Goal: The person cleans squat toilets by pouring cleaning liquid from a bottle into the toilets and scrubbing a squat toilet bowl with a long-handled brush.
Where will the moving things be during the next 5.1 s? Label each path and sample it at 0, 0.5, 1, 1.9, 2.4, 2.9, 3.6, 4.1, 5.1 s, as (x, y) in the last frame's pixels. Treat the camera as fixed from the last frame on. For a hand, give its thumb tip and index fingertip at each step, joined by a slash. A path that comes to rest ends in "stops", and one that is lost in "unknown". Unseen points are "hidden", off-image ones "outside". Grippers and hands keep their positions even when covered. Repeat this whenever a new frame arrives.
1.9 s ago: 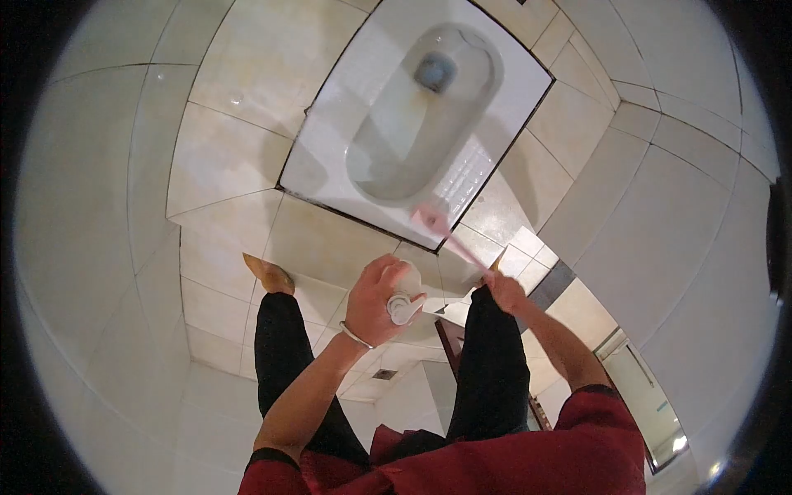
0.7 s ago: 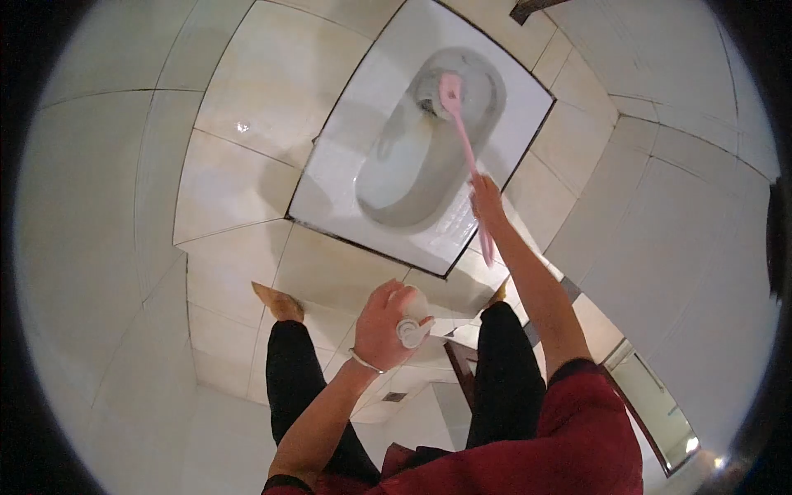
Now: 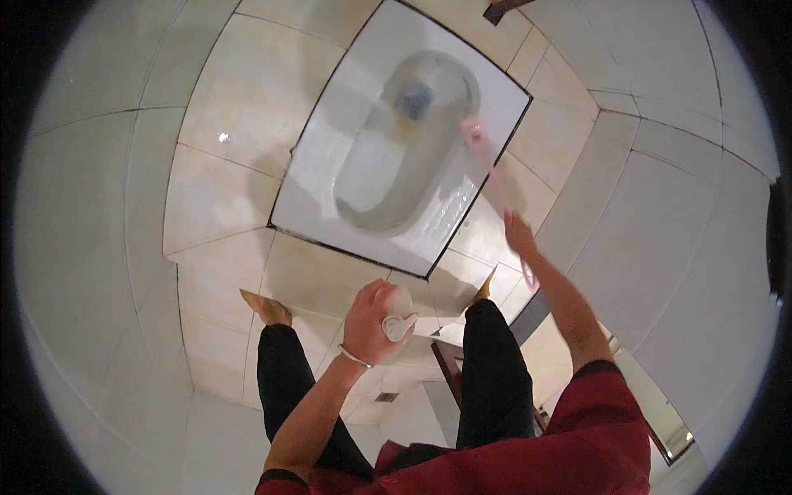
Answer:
pink long-handled toilet brush: (500, 192) (486, 114) (514, 134) (540, 112) (607, 145) (589, 140) (577, 188) (557, 216) (439, 345)
white pump bottle of cleaning liquid: (396, 312) (389, 315) (382, 317) (397, 295) (428, 294) (426, 293) (421, 312) (429, 316) (404, 346)
left hand: (412, 320)/(399, 290) (406, 320)/(390, 293) (396, 321)/(382, 293) (414, 300)/(398, 273) (440, 299)/(431, 274) (437, 298)/(429, 272) (433, 315)/(426, 288) (442, 318)/(434, 292) (416, 352)/(409, 327)
right hand: (507, 213)/(510, 215) (469, 127)/(468, 128) (510, 146)/(506, 173) (536, 128)/(540, 128) (605, 156)/(608, 163) (585, 146)/(578, 159) (569, 189)/(567, 192) (548, 217)/(543, 220) (438, 350)/(438, 352)

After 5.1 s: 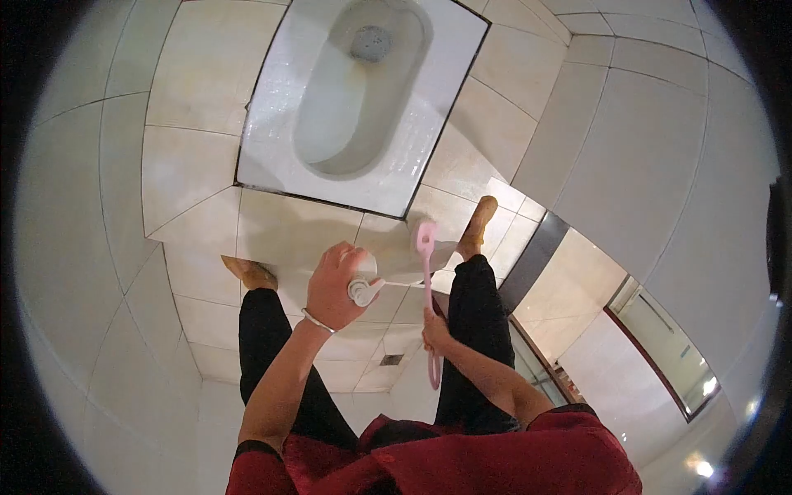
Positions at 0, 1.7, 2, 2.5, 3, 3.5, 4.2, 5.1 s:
pink long-handled toilet brush: (428, 292) (546, 99) (491, 138) (405, 267) (416, 237) (396, 218) (439, 258) (350, 241)
white pump bottle of cleaning liquid: (361, 277) (388, 265) (381, 264) (305, 249) (309, 256) (301, 267) (361, 326) (329, 323)
left hand: (377, 284)/(364, 253) (401, 270)/(391, 240) (392, 269)/(382, 238) (321, 246)/(300, 223) (325, 252)/(303, 228) (317, 264)/(297, 240) (372, 339)/(369, 307) (361, 346)/(360, 322)
right hand: (427, 298)/(428, 300) (531, 103)/(527, 108) (487, 163)/(487, 169) (417, 304)/(420, 302) (439, 240)/(445, 233) (424, 231)/(436, 222) (459, 256)/(457, 250) (356, 236)/(376, 217)

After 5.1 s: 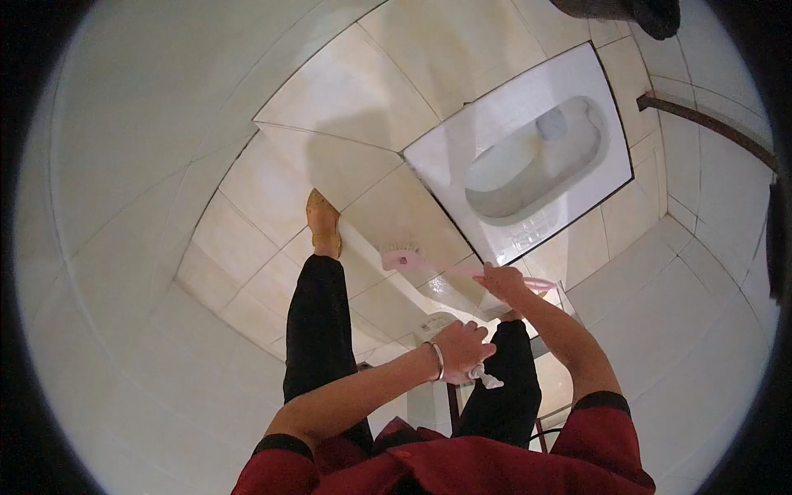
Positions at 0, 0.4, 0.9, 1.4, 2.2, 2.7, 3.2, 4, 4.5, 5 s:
pink long-handled toilet brush: (460, 270) (450, 245) (382, 167) (474, 109) (569, 195) (543, 163) (517, 233) (552, 194) (578, 136) (566, 184)
white pump bottle of cleaning liquid: (448, 337) (442, 335) (432, 331) (436, 326) (460, 327) (470, 330) (469, 329) (473, 320) (477, 314) (475, 312)
left hand: (470, 368)/(482, 349) (468, 371)/(478, 351) (458, 371)/(469, 352) (464, 365)/(477, 343) (483, 356)/(497, 337) (490, 360)/(500, 343) (490, 354)/(503, 338) (493, 351)/(506, 334) (498, 349)/(511, 329) (492, 345)/(506, 327)
right hand: (473, 271)/(490, 265) (466, 253)/(471, 245) (403, 182)/(418, 178) (478, 144)/(480, 143) (572, 200)/(558, 215) (530, 173)/(531, 176) (508, 257)/(510, 249) (552, 220)/(556, 203) (579, 160)/(582, 150) (569, 187)/(562, 188)

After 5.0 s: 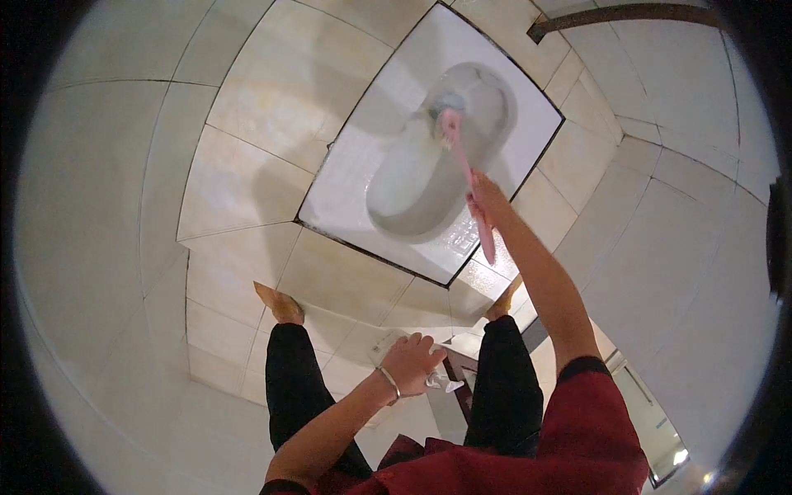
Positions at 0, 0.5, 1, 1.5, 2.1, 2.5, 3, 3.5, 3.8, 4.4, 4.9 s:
pink long-handled toilet brush: (468, 173) (471, 153) (484, 150) (491, 205) (465, 152) (467, 152) (447, 274) (520, 217) (463, 318) (475, 296) (474, 314)
white pump bottle of cleaning liquid: (398, 351) (399, 355) (398, 360) (397, 357) (395, 366) (396, 367) (397, 367) (399, 371) (395, 369) (400, 368) (404, 366)
left hand: (427, 376)/(437, 356) (430, 378)/(439, 357) (429, 383)/(435, 363) (431, 382)/(438, 362) (424, 388)/(431, 365) (424, 390)/(432, 370) (430, 391)/(435, 370) (429, 396)/(435, 374) (425, 393)/(433, 371) (430, 389)/(434, 368) (430, 384)/(436, 363)
right hand: (470, 176)/(467, 178) (478, 175)/(477, 165) (501, 184)/(499, 162) (502, 237)/(501, 216) (466, 159)/(462, 154) (466, 166)/(463, 157) (471, 308)/(471, 286) (540, 260)/(540, 243) (474, 355)/(479, 343) (463, 348)/(467, 343) (464, 361)/(468, 356)

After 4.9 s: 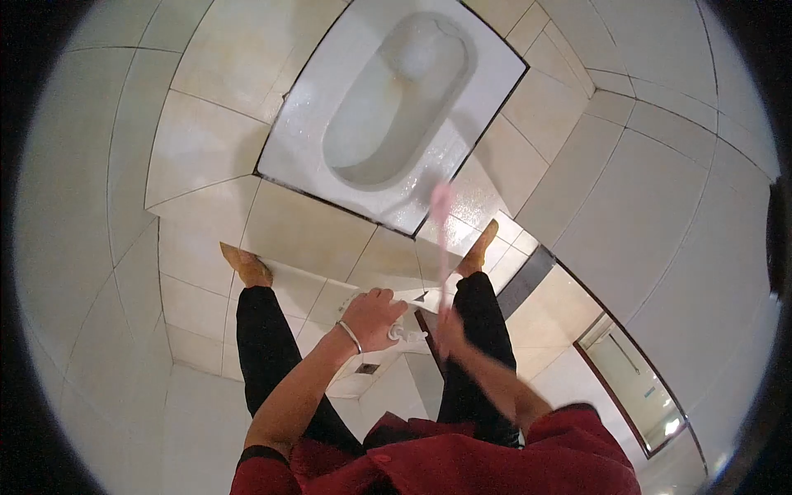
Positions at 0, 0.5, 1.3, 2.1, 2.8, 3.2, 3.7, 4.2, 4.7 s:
pink long-handled toilet brush: (443, 266) (513, 121) (448, 66) (441, 258) (380, 84) (372, 188) (388, 210) (409, 175) (426, 110)
white pump bottle of cleaning liquid: (364, 313) (367, 311) (366, 309) (357, 310) (354, 316) (354, 315) (344, 309) (334, 304) (361, 301)
left hand: (393, 333)/(398, 309) (397, 330)/(402, 308) (392, 330)/(399, 305) (388, 330)/(395, 303) (384, 334)/(392, 308) (385, 337)/(393, 311) (377, 330)/(383, 306) (369, 328)/(373, 301) (371, 315)/(370, 286)
right hand: (436, 316)/(440, 311) (506, 141)/(499, 151) (446, 101)/(441, 114) (438, 317)/(441, 305) (405, 141)/(411, 146) (396, 234)/(407, 232) (393, 234)/(387, 251) (397, 206)/(389, 224) (417, 131)/(414, 155)

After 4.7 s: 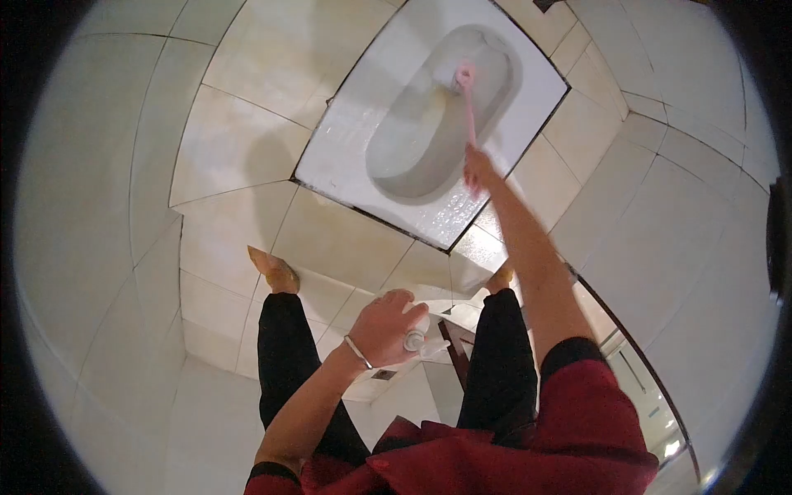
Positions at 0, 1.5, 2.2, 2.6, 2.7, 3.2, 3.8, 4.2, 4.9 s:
pink long-handled toilet brush: (471, 126) (383, 226) (407, 206) (429, 184) (421, 213) (425, 179) (541, 176) (513, 209) (537, 192)
white pump bottle of cleaning liquid: (411, 324) (412, 319) (416, 316) (421, 317) (422, 316) (419, 315) (427, 320) (432, 321) (433, 323)
left hand: (420, 338)/(421, 310) (431, 327)/(421, 293) (435, 325)/(426, 292) (440, 328)/(432, 295) (439, 326)/(432, 293) (438, 324)/(429, 292) (443, 329)/(436, 295) (445, 328)/(438, 297) (446, 328)/(441, 299)
right hand: (461, 147)/(457, 171) (436, 246)/(440, 238) (452, 237)/(450, 226) (452, 237)/(463, 240) (450, 249)/(460, 246) (445, 237)/(452, 232) (539, 222)/(541, 221) (539, 249)/(548, 255) (524, 248)/(528, 254)

